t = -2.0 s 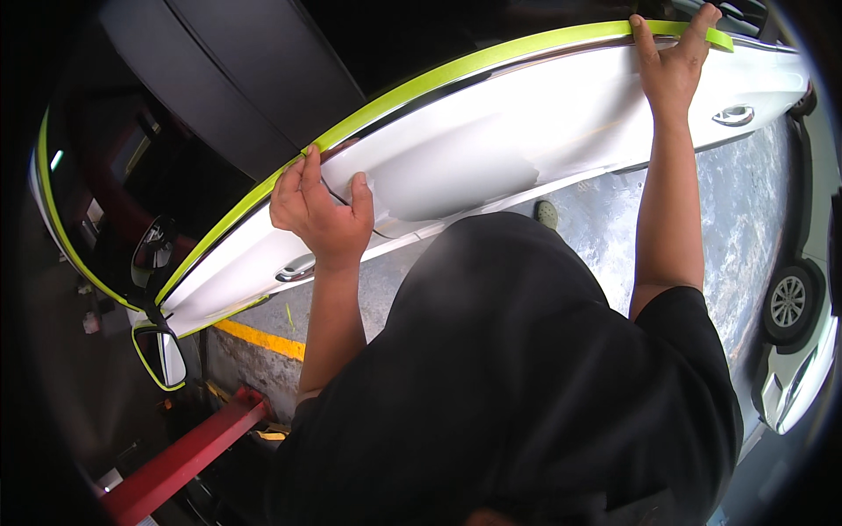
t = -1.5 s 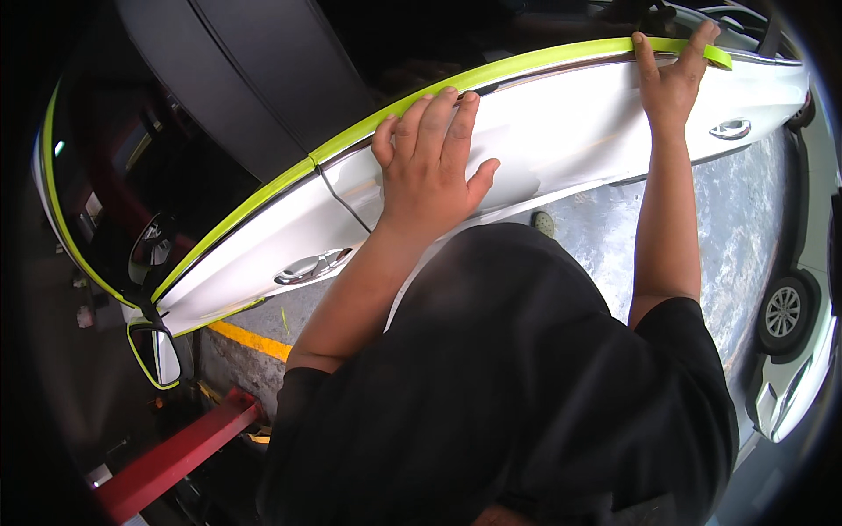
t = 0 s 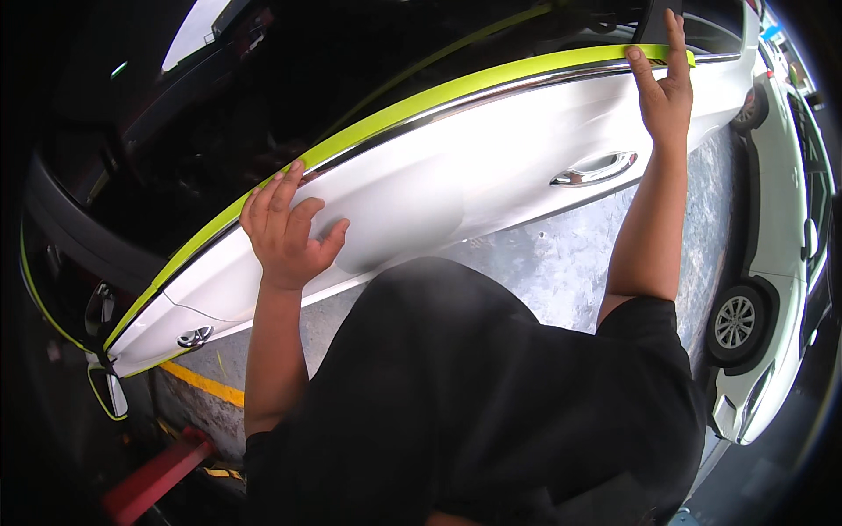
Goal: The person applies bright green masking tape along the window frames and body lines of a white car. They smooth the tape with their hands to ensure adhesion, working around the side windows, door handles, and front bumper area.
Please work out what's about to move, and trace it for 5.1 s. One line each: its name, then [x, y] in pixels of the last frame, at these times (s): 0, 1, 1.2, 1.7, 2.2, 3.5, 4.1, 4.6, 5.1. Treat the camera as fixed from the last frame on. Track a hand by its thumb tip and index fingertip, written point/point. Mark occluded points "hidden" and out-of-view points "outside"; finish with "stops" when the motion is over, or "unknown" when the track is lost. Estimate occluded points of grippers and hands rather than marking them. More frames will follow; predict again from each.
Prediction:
roll of bright green masking tape: [675, 57] [661, 62] [661, 61] [660, 63] [667, 68] [702, 63] [700, 66] stops
left hand: [341, 215]/[318, 204] [343, 229]/[312, 208] [344, 229]/[313, 208] [381, 221]/[350, 194] [570, 136]/[567, 117] [563, 142]/[551, 120] [565, 140]/[554, 116] [563, 137]/[547, 117] [560, 135]/[543, 116]
right hand: [640, 43]/[665, 14] [596, 55]/[644, 22] [595, 57]/[642, 23] [592, 52]/[642, 22] [606, 57]/[648, 27] [655, 50]/[674, 33] [651, 52]/[671, 33] [660, 58]/[676, 34] [658, 57]/[669, 35]

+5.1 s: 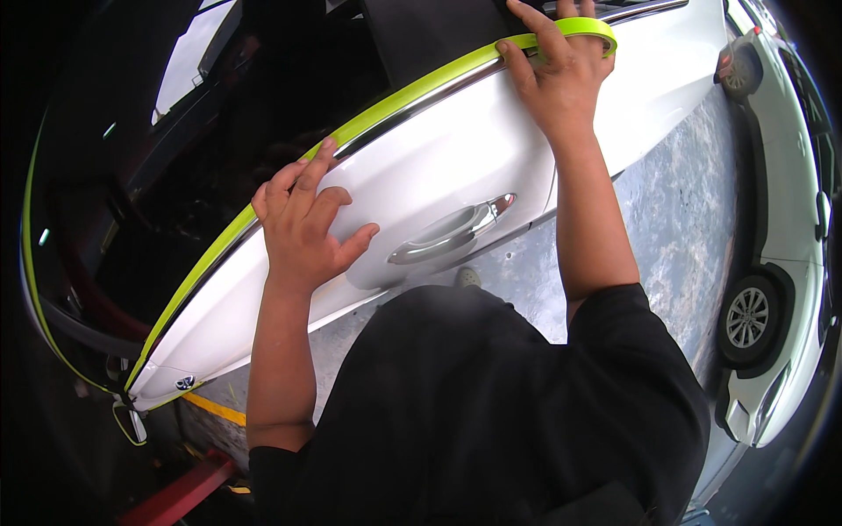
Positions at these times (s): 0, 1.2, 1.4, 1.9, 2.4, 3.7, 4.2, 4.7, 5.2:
roll of bright green masking tape: [581, 37] [573, 34] [571, 35] [574, 55] [572, 79] [537, 28] [566, 85] [619, 244] [585, 253]
left hand: [368, 219]/[339, 207] [494, 140]/[491, 104] [500, 134]/[498, 96] [497, 130]/[490, 94] [505, 123]/[500, 85] [470, 41]/[457, 42] [471, 38]/[455, 34] [506, 88]/[482, 48] [322, 181]/[278, 172]
right hand: [516, 49]/[520, 8] [502, 48]/[504, 4] [518, 60]/[526, 4] [545, 92]/[553, 28] [589, 73]/[587, 58] [534, 22]/[532, 23] [570, 77]/[567, 74] [615, 238]/[620, 237] [582, 254]/[588, 250]

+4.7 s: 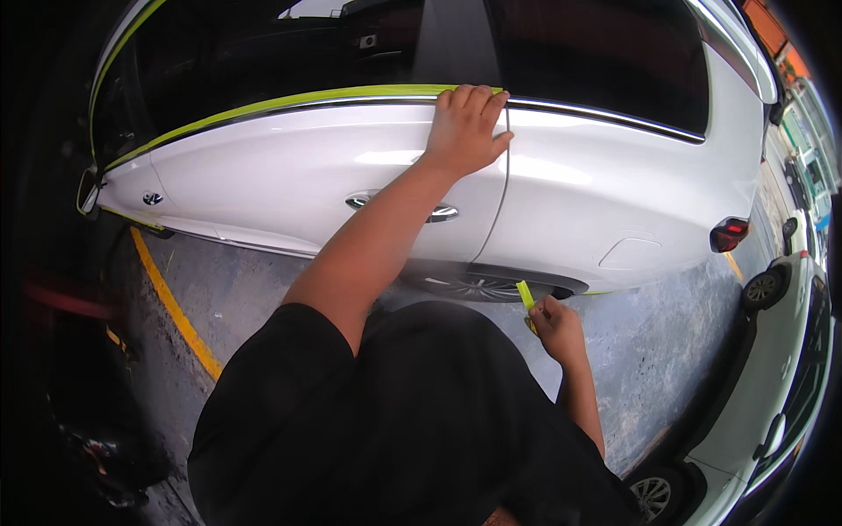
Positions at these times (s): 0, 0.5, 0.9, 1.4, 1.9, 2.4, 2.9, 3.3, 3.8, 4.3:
roll of bright green masking tape: [535, 320] [500, 306] [419, 308] [416, 319] [362, 334] [317, 345] [282, 352] [267, 331] [184, 288] [151, 232]
left hand: [508, 137]/[505, 99] [357, 119]/[338, 94] [239, 125]/[226, 111] [283, 341]/[278, 346] [237, 358]/[234, 351] [253, 422]/[257, 416] [238, 427]/[242, 426] [192, 408]/[199, 410] [153, 371]/[158, 367] [150, 344]/[153, 343]
right hand: [534, 311]/[540, 315] [497, 305]/[505, 306] [416, 303]/[424, 304] [408, 342]/[422, 311] [425, 408]/[434, 391] [378, 428]/[385, 403] [277, 349]/[270, 323] [257, 332]/[261, 314] [180, 285]/[179, 272] [148, 228]/[151, 218]

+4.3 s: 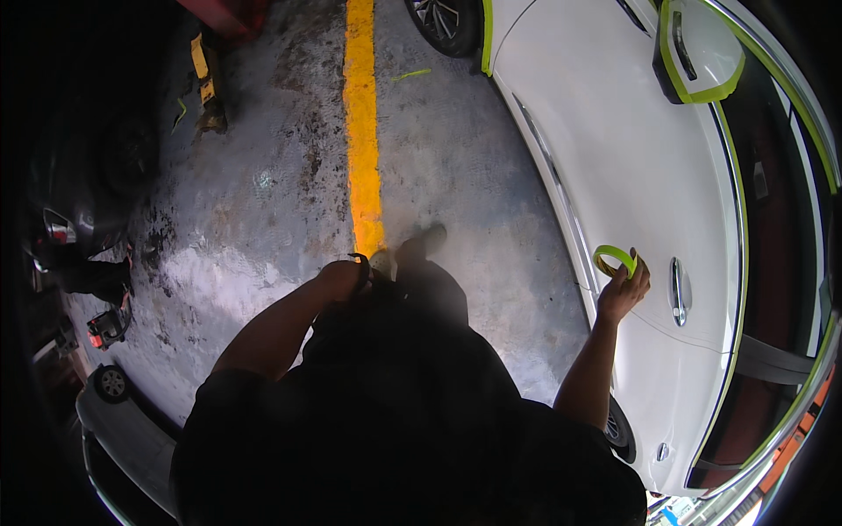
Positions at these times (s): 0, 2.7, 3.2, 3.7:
roll of bright green masking tape: [614, 262] hidden hidden [748, 251]
left hand: [367, 286]/[367, 279] [487, 84]/[486, 73] [484, 77]/[480, 75] [490, 74]/[484, 78]

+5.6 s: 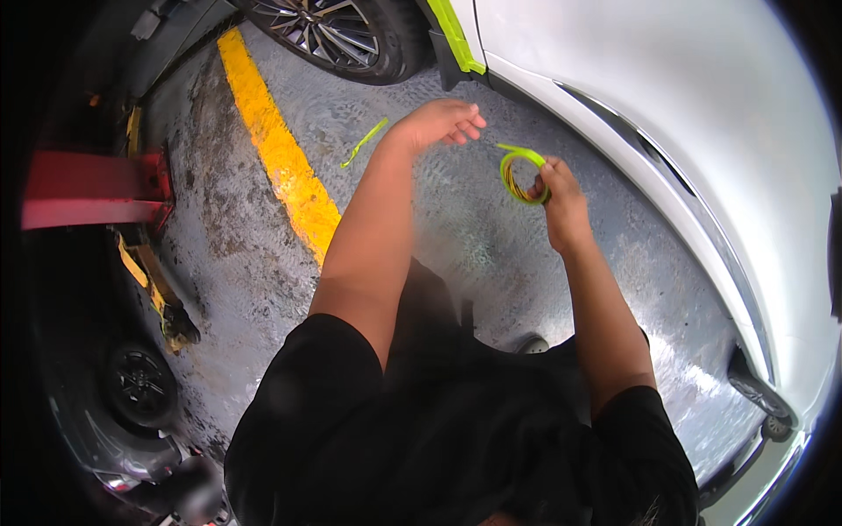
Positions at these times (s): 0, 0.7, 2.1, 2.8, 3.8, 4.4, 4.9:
roll of bright green masking tape: [526, 175] [501, 136] [479, 105] [479, 92] hidden [538, 261] [552, 217]
left hand: [476, 109]/[479, 127] [451, 62]/[447, 65] [458, 30]/[433, 19] [464, 50]/[437, 26] [469, 61]/[441, 30] [442, 16]/[416, 13] [525, 178]/[514, 159]
right hand: [542, 168]/[533, 165] [496, 127]/[504, 106] [479, 83]/[480, 91] [478, 75]/[480, 86] [447, 221]/[450, 223] [539, 257]/[541, 259] [553, 229]/[585, 193]

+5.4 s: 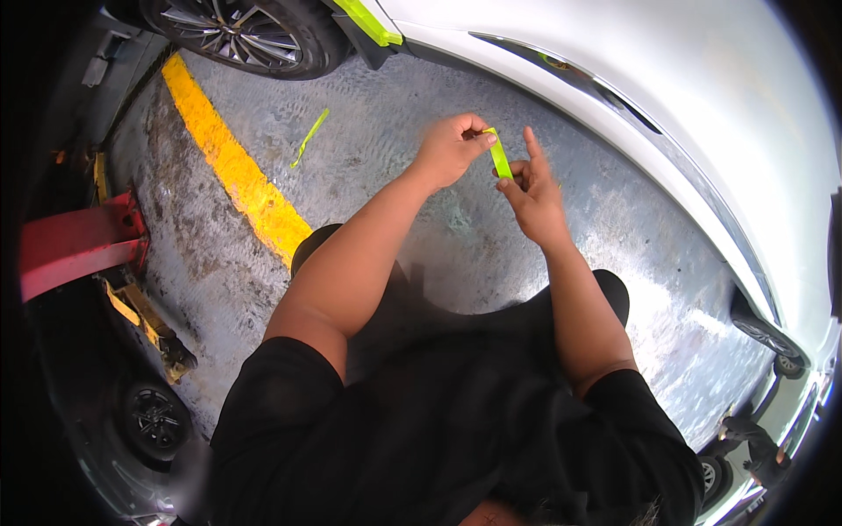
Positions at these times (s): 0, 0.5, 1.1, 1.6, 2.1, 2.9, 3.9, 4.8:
roll of bright green masking tape: [505, 171] [508, 183] [552, 135] [561, 134] [561, 134] [562, 132] [531, 171] [481, 199]
left hand: [492, 138]/[489, 131] [400, 53]/[399, 55] [417, 40]/[413, 44] [415, 39]/[414, 41] stops
right hand: [501, 180]/[527, 133] [507, 194]/[510, 155] [552, 145]/[552, 112] [563, 147]/[563, 112] [563, 148]/[564, 111] [564, 145]/[568, 110] [524, 166]/[532, 164] [475, 195]/[485, 199]

